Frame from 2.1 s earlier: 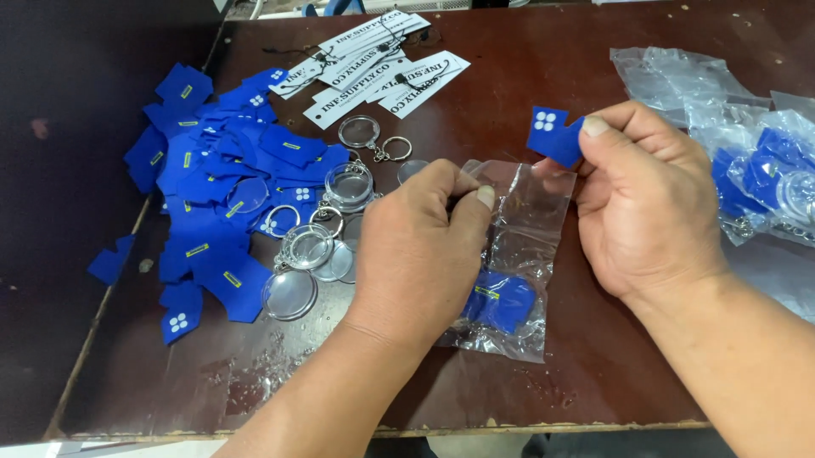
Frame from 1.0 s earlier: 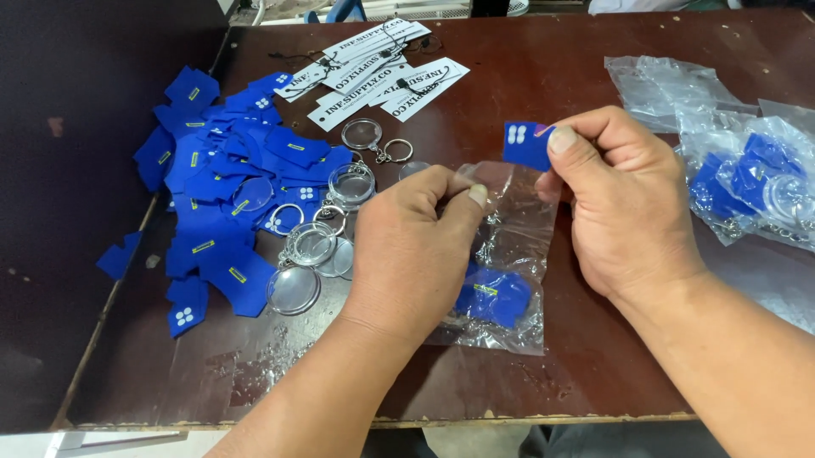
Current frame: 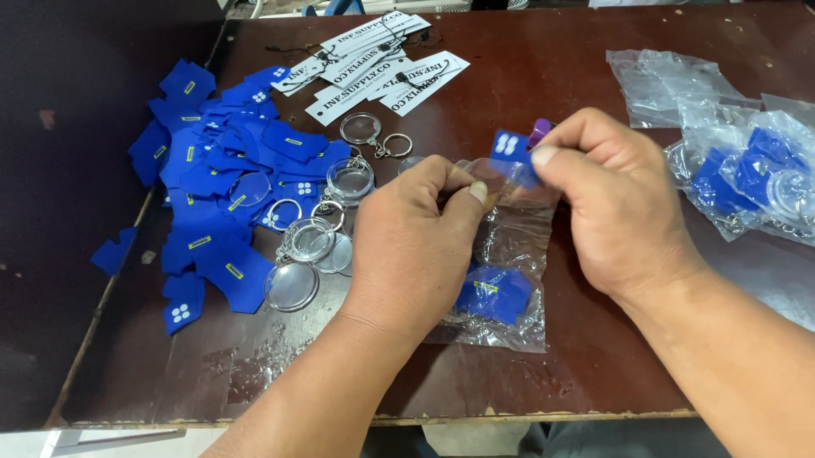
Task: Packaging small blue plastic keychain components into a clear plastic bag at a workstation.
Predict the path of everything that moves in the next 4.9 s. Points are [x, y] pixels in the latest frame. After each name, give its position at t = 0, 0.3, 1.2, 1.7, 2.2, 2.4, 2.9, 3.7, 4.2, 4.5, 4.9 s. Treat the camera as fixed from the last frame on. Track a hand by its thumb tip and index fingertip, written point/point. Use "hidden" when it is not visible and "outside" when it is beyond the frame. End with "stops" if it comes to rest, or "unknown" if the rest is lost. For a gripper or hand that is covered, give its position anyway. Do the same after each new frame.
small blue piece with four white dots: [513, 155] [515, 152] [506, 180] [491, 180] [489, 180] [502, 166] [536, 134] [520, 153] [521, 151] [522, 149] [528, 143]
left hand: [473, 189]/[476, 213] [472, 188]/[475, 211] [480, 193]/[487, 180] [477, 190]/[470, 207] [474, 190]/[470, 210] [477, 190]/[477, 202] [473, 189]/[471, 212] stops
right hand: [539, 159]/[536, 169] [542, 157]/[535, 164] [530, 177]/[518, 187] [505, 175]/[496, 177] [511, 176]/[500, 182] [519, 163]/[516, 166] [550, 135]/[549, 139] [534, 155]/[531, 161] [536, 152]/[536, 159] [535, 150]/[533, 158] [542, 146]/[539, 153]

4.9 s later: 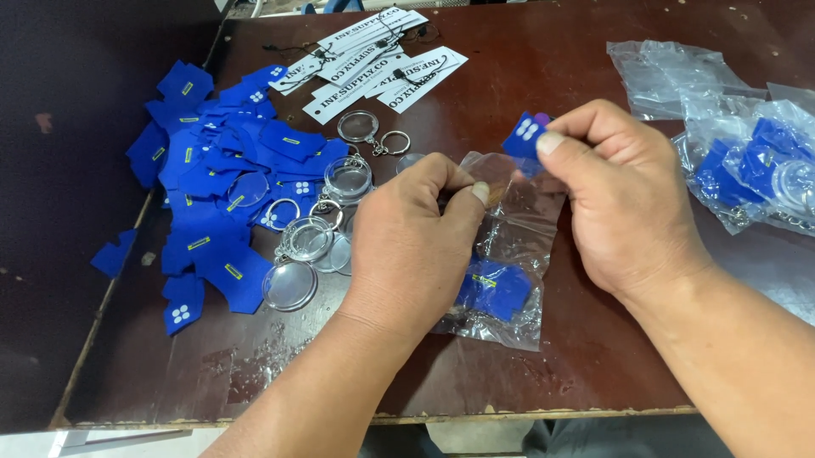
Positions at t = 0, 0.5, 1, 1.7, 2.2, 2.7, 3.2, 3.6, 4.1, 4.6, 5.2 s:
small blue piece with four white dots: [526, 139] [538, 130] [542, 129] [527, 136] [533, 133] [520, 150] [552, 125] [541, 132] [536, 134] [536, 144] [533, 151]
right hand: [540, 141]/[536, 148] [553, 126]/[551, 134] [555, 126]/[557, 132] [543, 135]/[542, 143] [548, 131]/[548, 137] [537, 144]/[535, 160] [569, 121]/[562, 130] [559, 125]/[559, 137] [554, 127]/[552, 137] [547, 132]/[547, 150] [542, 141]/[534, 156]

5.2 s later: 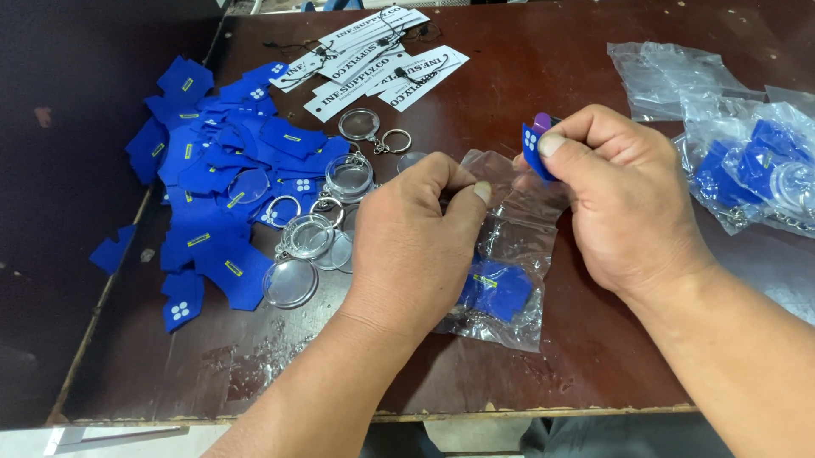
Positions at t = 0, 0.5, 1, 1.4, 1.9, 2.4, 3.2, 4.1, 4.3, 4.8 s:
small blue piece with four white dots: [535, 150] [543, 141] [561, 119] [529, 140] [501, 170] [493, 172] [487, 172] [508, 165] [516, 157] [518, 161]
left hand: [473, 188]/[473, 213] [471, 184]/[472, 207] [475, 189]/[478, 210] [481, 192]/[478, 216] [480, 184]/[475, 210] [483, 184]/[482, 183] [465, 176]/[465, 189] [483, 190]/[474, 192] [484, 185]/[472, 190] [474, 187]/[467, 204]
right hand: [544, 140]/[535, 155] [553, 132]/[549, 142] [577, 119]/[578, 119] [543, 142]/[544, 144] [521, 163]/[517, 179] [501, 186]/[503, 181] [511, 164]/[505, 178] [509, 181]/[528, 172] [515, 173]/[537, 166] [535, 156]/[538, 160]

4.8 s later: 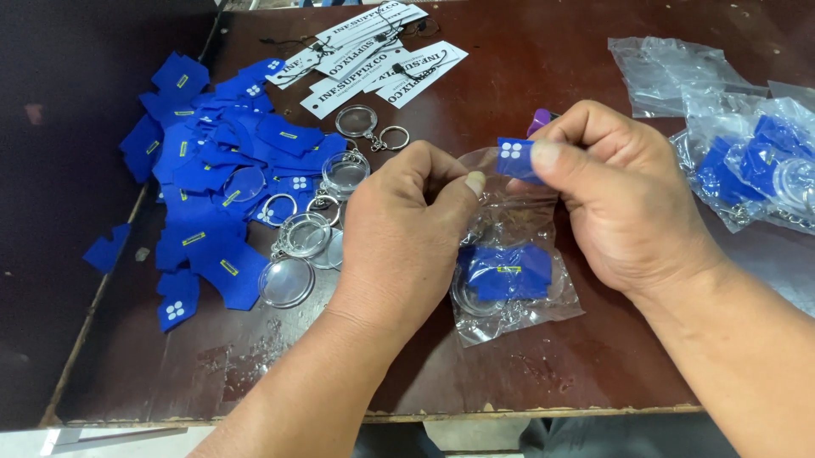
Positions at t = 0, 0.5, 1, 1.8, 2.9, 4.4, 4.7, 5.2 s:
small blue piece with four white dots: [517, 158] [529, 134] [542, 110] [501, 160] [486, 179] [532, 141] [539, 128] [548, 117]
right hand: [535, 152]/[538, 156] [539, 138]/[554, 136] [565, 121]/[563, 123] [526, 152]/[520, 170] [507, 170]/[508, 182] [543, 150]/[555, 141] [552, 130]/[566, 130] [564, 125]/[576, 124]

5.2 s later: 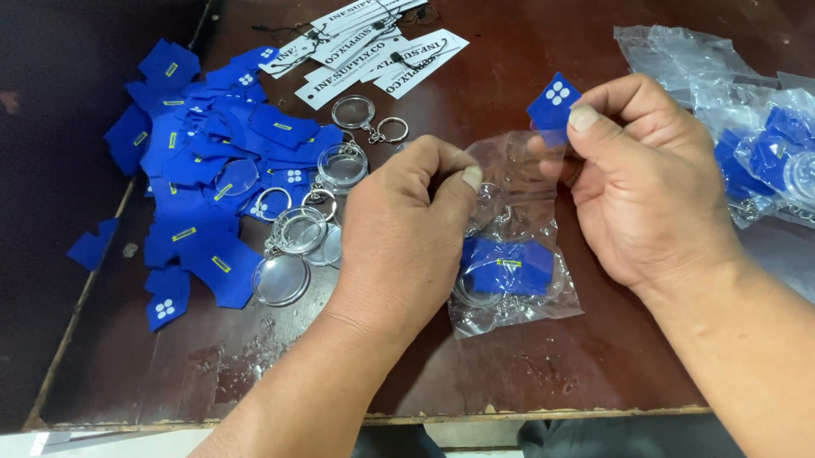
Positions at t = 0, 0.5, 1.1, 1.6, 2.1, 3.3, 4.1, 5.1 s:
small blue piece with four white dots: [553, 107] [525, 135] [520, 140] [513, 151] [539, 125] [527, 127] [525, 132] [532, 125]
left hand: [465, 179]/[477, 194] [467, 170]/[467, 199] stops
right hand: [569, 115]/[582, 114] [550, 132]/[551, 134] [540, 138]/[543, 148] [530, 146]/[530, 155] [562, 124]/[567, 118] [543, 138]/[541, 144] [542, 141]/[539, 149] [551, 128]/[546, 136]

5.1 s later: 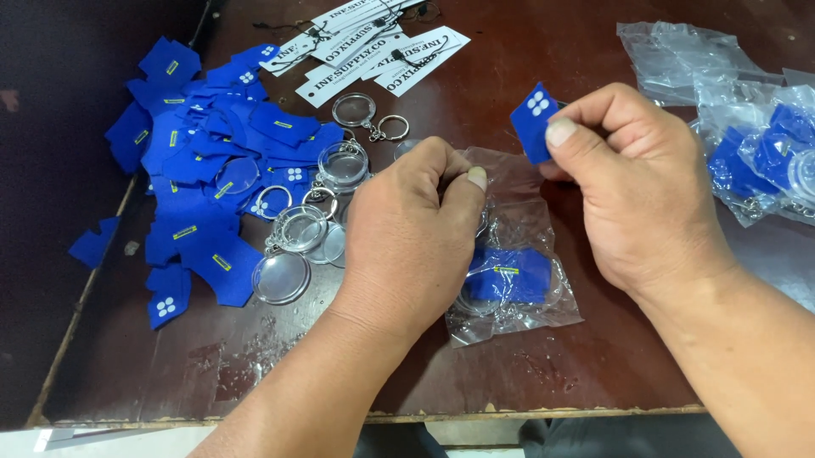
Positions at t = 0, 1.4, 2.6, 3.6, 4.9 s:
small blue piece with four white dots: [534, 122] [531, 128] [526, 133] [506, 152] [517, 137]
left hand: [468, 174]/[468, 202] [477, 172]/[449, 208] [477, 178]/[466, 205] stops
right hand: [552, 125]/[548, 133] [548, 122]/[550, 136] [548, 133]/[546, 148] [530, 147]/[539, 171] [541, 131]/[544, 149]

